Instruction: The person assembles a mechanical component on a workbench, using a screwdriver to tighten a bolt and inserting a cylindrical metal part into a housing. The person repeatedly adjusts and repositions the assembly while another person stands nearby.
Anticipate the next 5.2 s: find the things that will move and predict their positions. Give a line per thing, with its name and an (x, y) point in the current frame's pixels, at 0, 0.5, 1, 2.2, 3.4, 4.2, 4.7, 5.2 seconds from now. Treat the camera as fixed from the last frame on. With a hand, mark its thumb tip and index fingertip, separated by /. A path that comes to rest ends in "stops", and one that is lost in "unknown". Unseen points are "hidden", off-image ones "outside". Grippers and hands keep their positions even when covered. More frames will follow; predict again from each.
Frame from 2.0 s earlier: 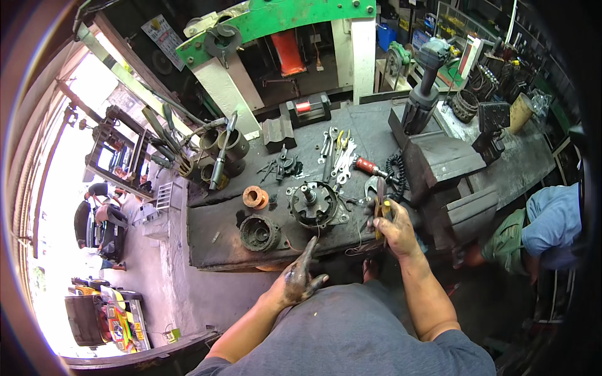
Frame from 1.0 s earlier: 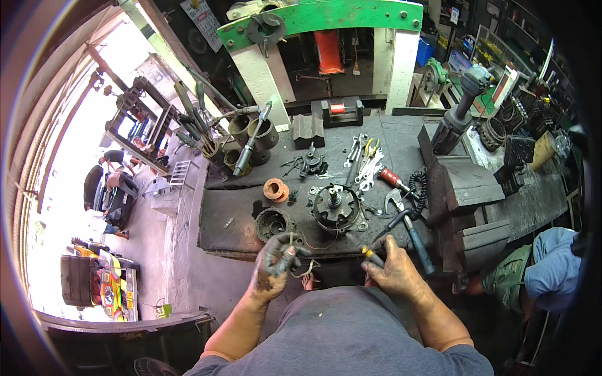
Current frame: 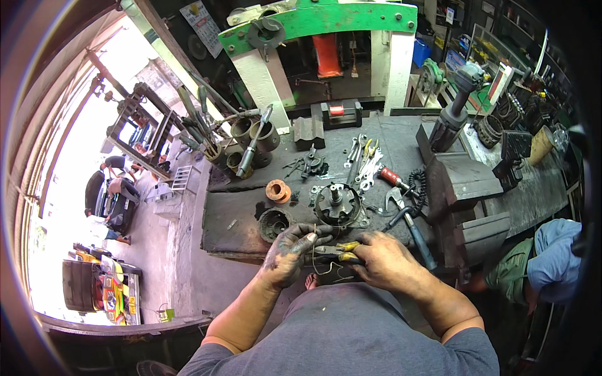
yellow-handled pliers: (342, 251) (341, 258) (390, 205) (377, 198) (377, 198) (390, 185) (360, 262) (350, 262)
long white wire: (325, 271) (321, 270) (302, 267) (405, 155) (415, 179) stops
short piece of wire: hidden hidden hidden (262, 250) (277, 244) (297, 257) stops
left hand: (313, 233)/(319, 229) (324, 241)/(327, 234) (260, 217)/(269, 215) (263, 254)/(266, 251) (269, 236)/(273, 235) (290, 252)/(295, 249) stops
right hand: (352, 268)/(357, 255) (347, 272)/(352, 260) (379, 218)/(383, 217) (287, 207)/(282, 193) (335, 243)/(333, 231) (384, 192)/(384, 187) (354, 275)/(364, 275) (350, 278)/(357, 278)

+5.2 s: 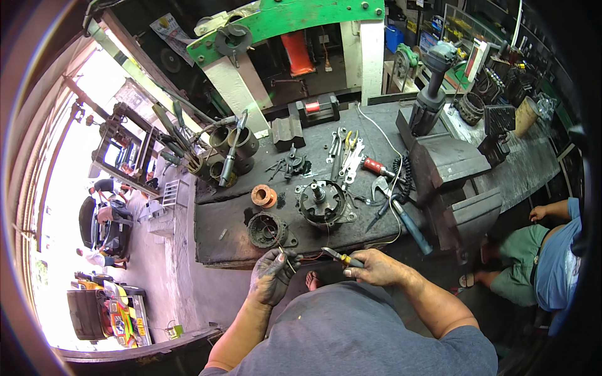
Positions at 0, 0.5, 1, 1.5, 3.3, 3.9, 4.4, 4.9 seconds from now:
yellow-handled pliers: (343, 258) (384, 199) (363, 144) stops
short piece of wire: (287, 259) (262, 254) (273, 275) (311, 252) (322, 243) (330, 245) (330, 235) (325, 236)
left hand: (280, 255)/(285, 251) (254, 267)/(256, 263) (270, 267)/(270, 263) (302, 249)/(304, 245) (324, 246)/(319, 249) (330, 232)/(332, 235) (319, 227)/(326, 230) (325, 252)/(323, 256)
right hand: (344, 274)/(352, 272) (377, 209)/(382, 209) (340, 242)/(338, 241) (331, 233)/(326, 235) (319, 231)/(319, 237) (332, 249)/(330, 254) (330, 226)/(325, 239) (323, 229)/(325, 243)

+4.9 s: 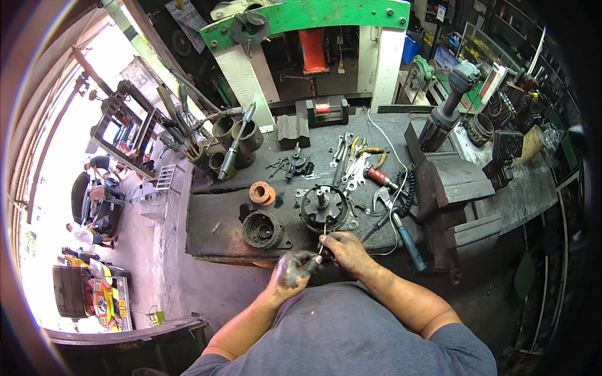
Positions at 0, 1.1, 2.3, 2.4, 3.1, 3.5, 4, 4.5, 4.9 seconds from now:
short piece of wire: (323, 243) (327, 242) (327, 217) (327, 217) hidden hidden (336, 198) stops
alternator rotor assembly with shaft: (324, 208) (324, 208) (324, 208) (324, 208) (322, 211) (322, 206) (326, 218) stops
left hand: (321, 259)/(318, 262) (329, 264)/(323, 267) (302, 222)/(302, 214) (304, 226)/(301, 214) (317, 229)/(307, 204) (316, 226)/(314, 188) (325, 207)/(320, 194) stops
right hand: (322, 236)/(322, 250) (326, 232)/(323, 241) (329, 213)/(332, 208) (330, 212)/(332, 207) (335, 213)/(334, 195) (330, 232)/(339, 190) (328, 231)/(343, 207) (335, 211)/(337, 203) (333, 206)/(338, 202)

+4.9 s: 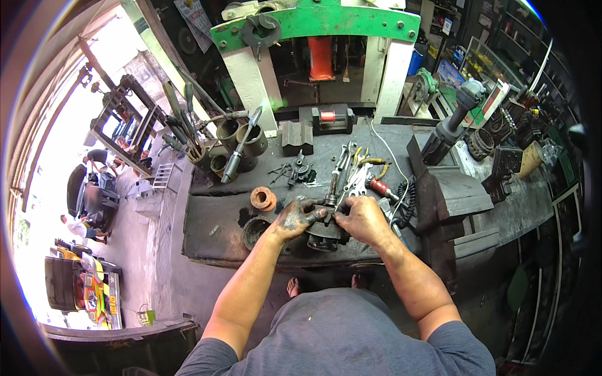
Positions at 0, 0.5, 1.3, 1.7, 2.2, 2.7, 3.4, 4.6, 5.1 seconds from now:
short piece of wire: (336, 208) (335, 209) (333, 210) (339, 190) (340, 188) (340, 189) (333, 195) hidden (328, 205)
left hand: (327, 213)/(326, 205) (327, 213)/(326, 205) (327, 213)/(324, 201) (338, 199)/(330, 196) (342, 197)/(330, 195) (337, 199)/(330, 200) (330, 205)/(319, 204) (325, 216)/(322, 189) (323, 215)/(321, 191)
right hand: (337, 215)/(341, 211) (351, 227)/(334, 219) (337, 201)/(336, 199) (342, 179)/(341, 180) (346, 178)/(341, 181) (344, 178)/(342, 183) (340, 197)/(337, 197) (338, 220)/(344, 196) (333, 198)/(337, 195)

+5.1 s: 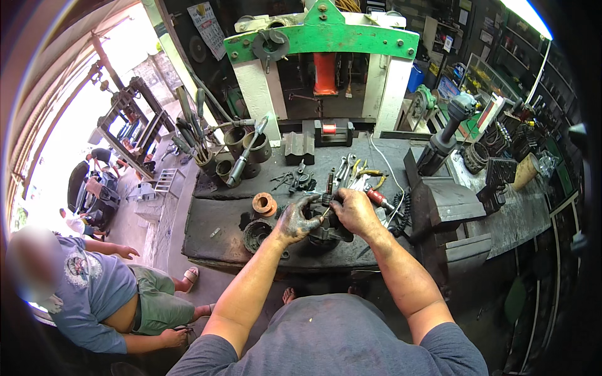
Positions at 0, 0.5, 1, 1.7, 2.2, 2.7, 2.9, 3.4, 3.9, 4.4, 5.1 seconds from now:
short piece of wire: (326, 211) hidden hidden (321, 213) (322, 209) (318, 207) hidden hidden hidden hidden (312, 209)
left hand: (321, 220)/(320, 197) (320, 223)/(323, 207) (318, 221)/(324, 206) (318, 219)/(319, 205) (320, 213)/(320, 204) (320, 206)/(320, 200) (316, 205)/(313, 201) (315, 204)/(310, 202) (311, 206)/(303, 203) (312, 205)/(303, 204) (313, 209)/(309, 209)
right hand: (331, 203)/(335, 201) (330, 203)/(329, 198) (332, 207)/(330, 202) (330, 207)/(326, 202) (334, 205)/(332, 197) (324, 226)/(329, 206) stops

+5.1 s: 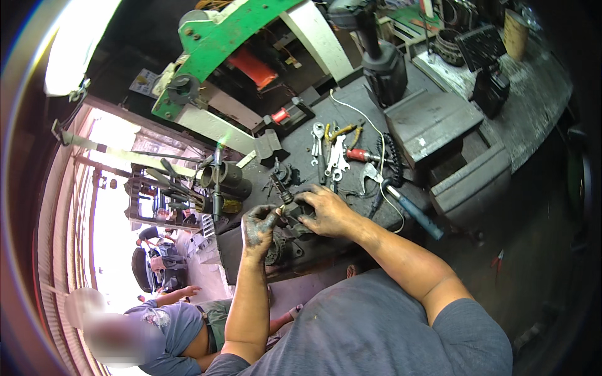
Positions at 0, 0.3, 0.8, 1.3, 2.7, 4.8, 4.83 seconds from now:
yellow-handled pliers: (344, 132) (344, 132) (344, 132) (344, 132) (344, 132) (344, 144) (343, 149)
left hand: (281, 210)/(281, 211) (283, 217)/(282, 214) (278, 221)/(274, 216) (280, 224)/(277, 215) (279, 221)/(277, 218) (274, 203)/(277, 193) (276, 203)/(279, 195)
right hand: (301, 218)/(297, 198) (293, 214)/(287, 203) (291, 219)/(287, 209) (291, 221)/(286, 212) (292, 220)/(288, 214) (350, 137)/(345, 140) (352, 137)/(342, 146)

